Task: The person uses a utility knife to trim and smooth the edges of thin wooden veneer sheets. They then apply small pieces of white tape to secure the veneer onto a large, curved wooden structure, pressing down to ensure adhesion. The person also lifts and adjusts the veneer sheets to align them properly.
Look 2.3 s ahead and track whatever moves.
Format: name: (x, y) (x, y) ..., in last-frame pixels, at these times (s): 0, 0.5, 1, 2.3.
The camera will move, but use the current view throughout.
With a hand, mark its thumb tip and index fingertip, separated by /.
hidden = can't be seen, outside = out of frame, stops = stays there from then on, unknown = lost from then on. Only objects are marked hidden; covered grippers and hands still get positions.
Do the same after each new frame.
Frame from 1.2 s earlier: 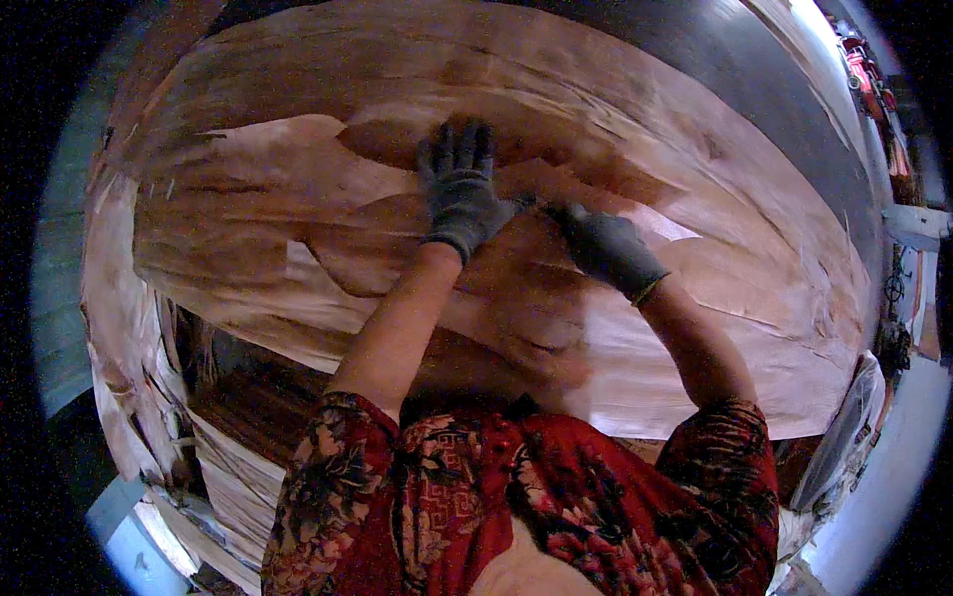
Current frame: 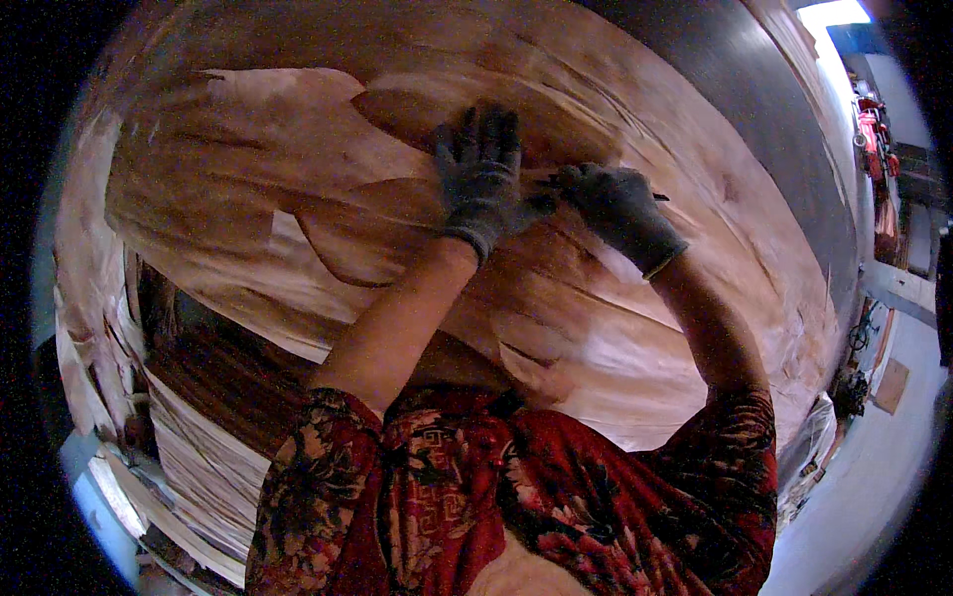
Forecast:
utility knife: (603, 188) (603, 193) (642, 239) (673, 253)
left hand: (553, 195)/(510, 113) (545, 196)/(508, 112) (526, 194)/(496, 110) (545, 197)/(513, 114)
right hand: (575, 192)/(573, 184) (574, 192)/(573, 185) (623, 227)/(616, 211) (663, 257)/(673, 250)

